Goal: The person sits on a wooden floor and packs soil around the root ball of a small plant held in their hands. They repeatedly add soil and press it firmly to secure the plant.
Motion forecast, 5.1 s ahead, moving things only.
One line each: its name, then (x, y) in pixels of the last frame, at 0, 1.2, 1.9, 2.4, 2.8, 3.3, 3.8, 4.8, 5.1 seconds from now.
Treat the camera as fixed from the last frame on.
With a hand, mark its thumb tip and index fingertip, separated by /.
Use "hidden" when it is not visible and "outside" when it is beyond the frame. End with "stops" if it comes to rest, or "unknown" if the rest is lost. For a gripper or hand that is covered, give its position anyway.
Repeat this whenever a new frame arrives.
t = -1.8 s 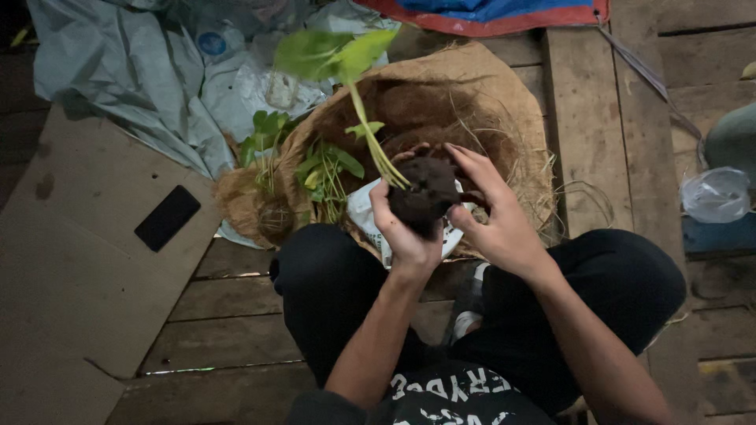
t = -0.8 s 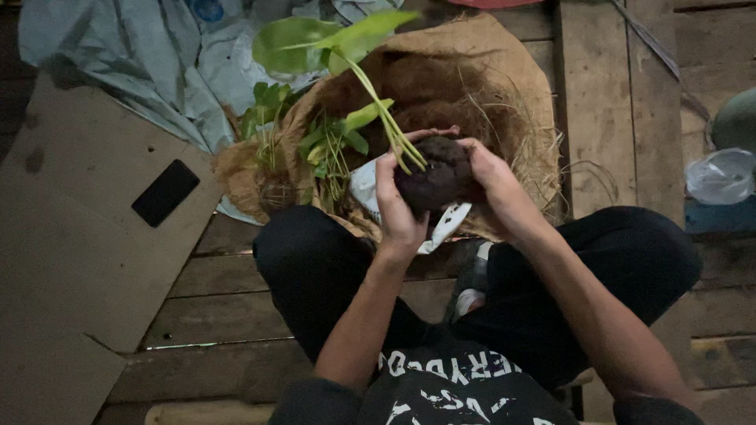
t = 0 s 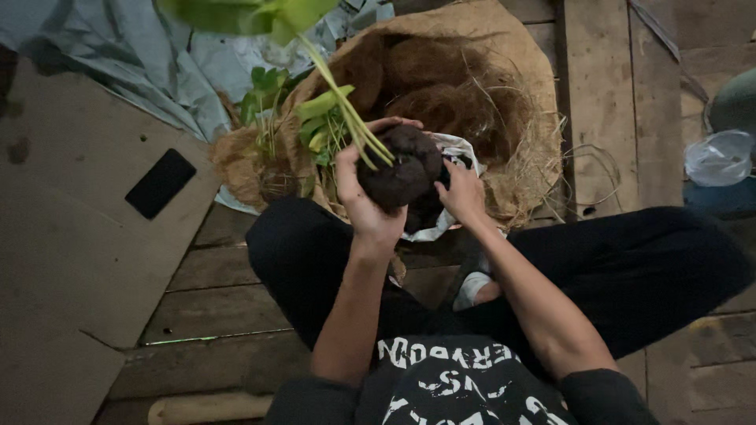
small green plant with soil root ball: (398, 165) (402, 170) (411, 171) stops
left hand: (356, 141)/(397, 123) (365, 145)/(405, 126) (370, 142)/(408, 125) (369, 141)/(407, 126) (371, 143)/(406, 127) (373, 145)/(408, 127) (377, 142)/(415, 125) (378, 148)/(411, 129) (377, 148)/(409, 129)
right hand: (439, 185)/(447, 160) (437, 188)/(447, 175) (464, 147)/(463, 129) (483, 143)/(475, 129) (490, 136)/(481, 115) (481, 147)/(472, 126) (497, 135)/(480, 122) (441, 199)/(452, 165) (445, 193)/(449, 161)

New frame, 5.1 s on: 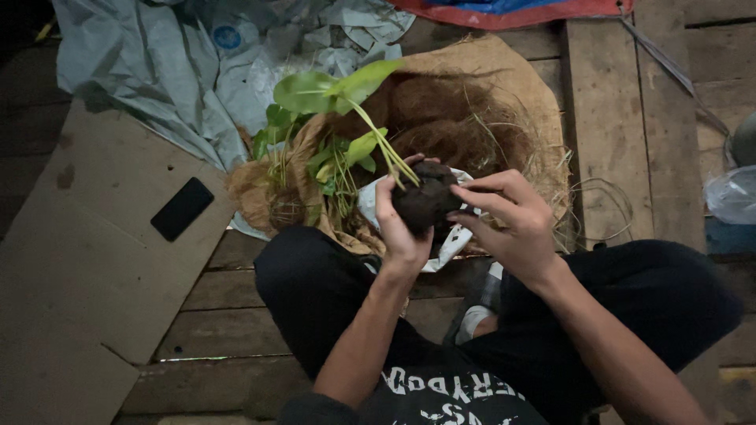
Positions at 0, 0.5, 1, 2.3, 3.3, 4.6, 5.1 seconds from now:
left hand: (390, 176)/(420, 159) (389, 176)/(419, 161) (396, 178)/(429, 168) (393, 177)/(425, 167) (378, 172)/(413, 160) (379, 183)/(417, 169) (399, 185)/(434, 173)
right hand: (453, 219)/(456, 190) (448, 224)/(451, 180) (444, 222)/(452, 159) (446, 215)/(445, 163) stops

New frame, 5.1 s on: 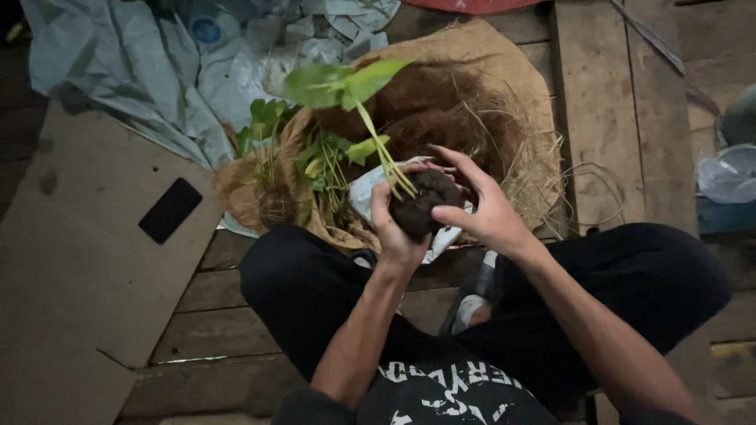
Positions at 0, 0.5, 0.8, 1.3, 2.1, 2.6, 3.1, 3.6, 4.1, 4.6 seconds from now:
small green plant with soil root ball: (423, 199) (430, 203) (426, 204) (427, 194) (420, 193) (422, 194) (419, 195) (408, 191) (416, 193) (423, 198)
left hand: (388, 178)/(424, 165) (401, 178)/(433, 169) (391, 179)/(426, 167) (387, 174)/(425, 155) (381, 175)/(415, 158) (385, 175)/(419, 157) (381, 176)/(416, 159) (369, 179)/(397, 156) (377, 179)/(409, 160) (385, 178)/(419, 163)
right hand: (434, 217)/(434, 150) (444, 205)/(442, 150) (447, 220)/(447, 152) (446, 221)/(463, 141) (435, 222)/(448, 148) (440, 220)/(450, 151) (435, 224)/(446, 159) (437, 217)/(446, 174) (445, 217)/(454, 184) (456, 199)/(457, 177)

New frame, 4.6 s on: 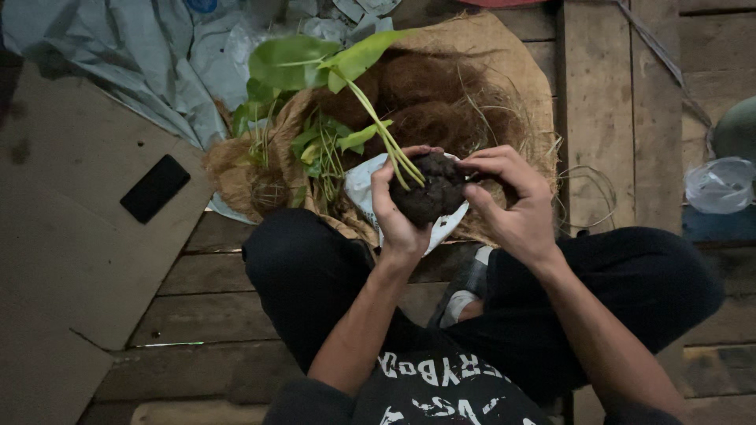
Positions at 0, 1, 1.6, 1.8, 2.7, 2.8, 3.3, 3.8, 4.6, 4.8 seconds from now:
small green plant with soil root ball: (426, 187) (434, 188) (464, 190) (456, 184) (451, 180) (452, 177) (445, 168) (438, 177) (464, 180) (467, 179)
left hand: (387, 164)/(423, 150) (403, 165)/(437, 146) (428, 162)/(439, 126) (421, 162)/(445, 141) (412, 154)/(439, 129) (414, 154)/(433, 122) (383, 150)/(409, 114) (382, 151)/(413, 130) (432, 163)/(451, 131) (412, 157)/(433, 131)
right hand: (463, 188)/(464, 165) (459, 162)/(442, 119) (471, 190)/(451, 166) (450, 188)/(450, 167) (438, 200)/(448, 158) (436, 204)/(443, 157) (426, 189)/(433, 155) (423, 196)/(426, 160) (438, 195)/(450, 159) (451, 186)/(458, 158)

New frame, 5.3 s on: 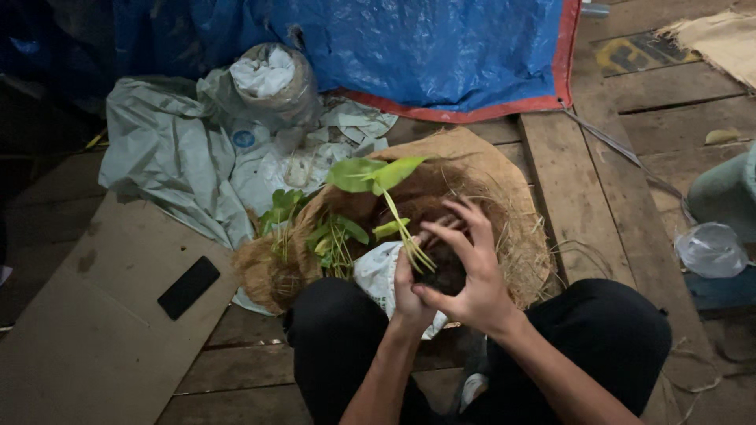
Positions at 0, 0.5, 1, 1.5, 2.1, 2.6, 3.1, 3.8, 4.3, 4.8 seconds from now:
small green plant with soil root ball: (438, 267) (423, 274) (413, 273) (413, 275) (422, 276) (420, 278) (425, 274) (430, 279) (426, 275) (421, 276)
left hand: (410, 239)/(445, 222) (389, 248)/(421, 244) (375, 254)/(399, 243) (373, 250)/(402, 243) (393, 255)/(411, 242) (375, 247)/(398, 229) (390, 251)/(412, 225) (381, 250)/(401, 224) (384, 248)/(420, 229) (385, 255)/(408, 227)
right hand: (414, 288)/(428, 225) (417, 286)/(432, 215) (403, 311)/(410, 229) (406, 316)/(409, 235) (404, 312)/(407, 234) (405, 301)/(410, 263) (409, 294)/(413, 250) (413, 287)/(410, 263) (412, 292)/(416, 249) (403, 289)/(407, 255)

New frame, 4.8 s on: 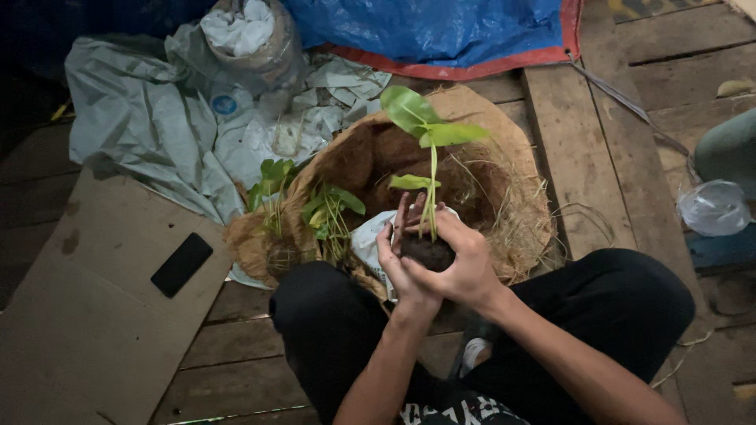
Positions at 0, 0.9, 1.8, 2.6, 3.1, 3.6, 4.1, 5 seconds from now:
small green plant with soil root ball: (426, 249) (431, 245) (418, 206) (395, 227) (387, 220) (400, 215) (411, 219) (417, 223)
left hand: (388, 226)/(412, 196) (399, 208)/(437, 202) (374, 186)/(394, 170) (357, 201)/(385, 189) (349, 200)/(377, 184) (363, 192)/(389, 179) (379, 197)/(399, 186) (381, 206)/(397, 192)
right hand: (409, 264)/(412, 228) (410, 274)/(423, 211) (420, 244)/(435, 167) (428, 243)/(432, 223) (439, 233)/(442, 222) (450, 190)/(441, 190) (466, 250)/(457, 227) (441, 242)/(447, 210)

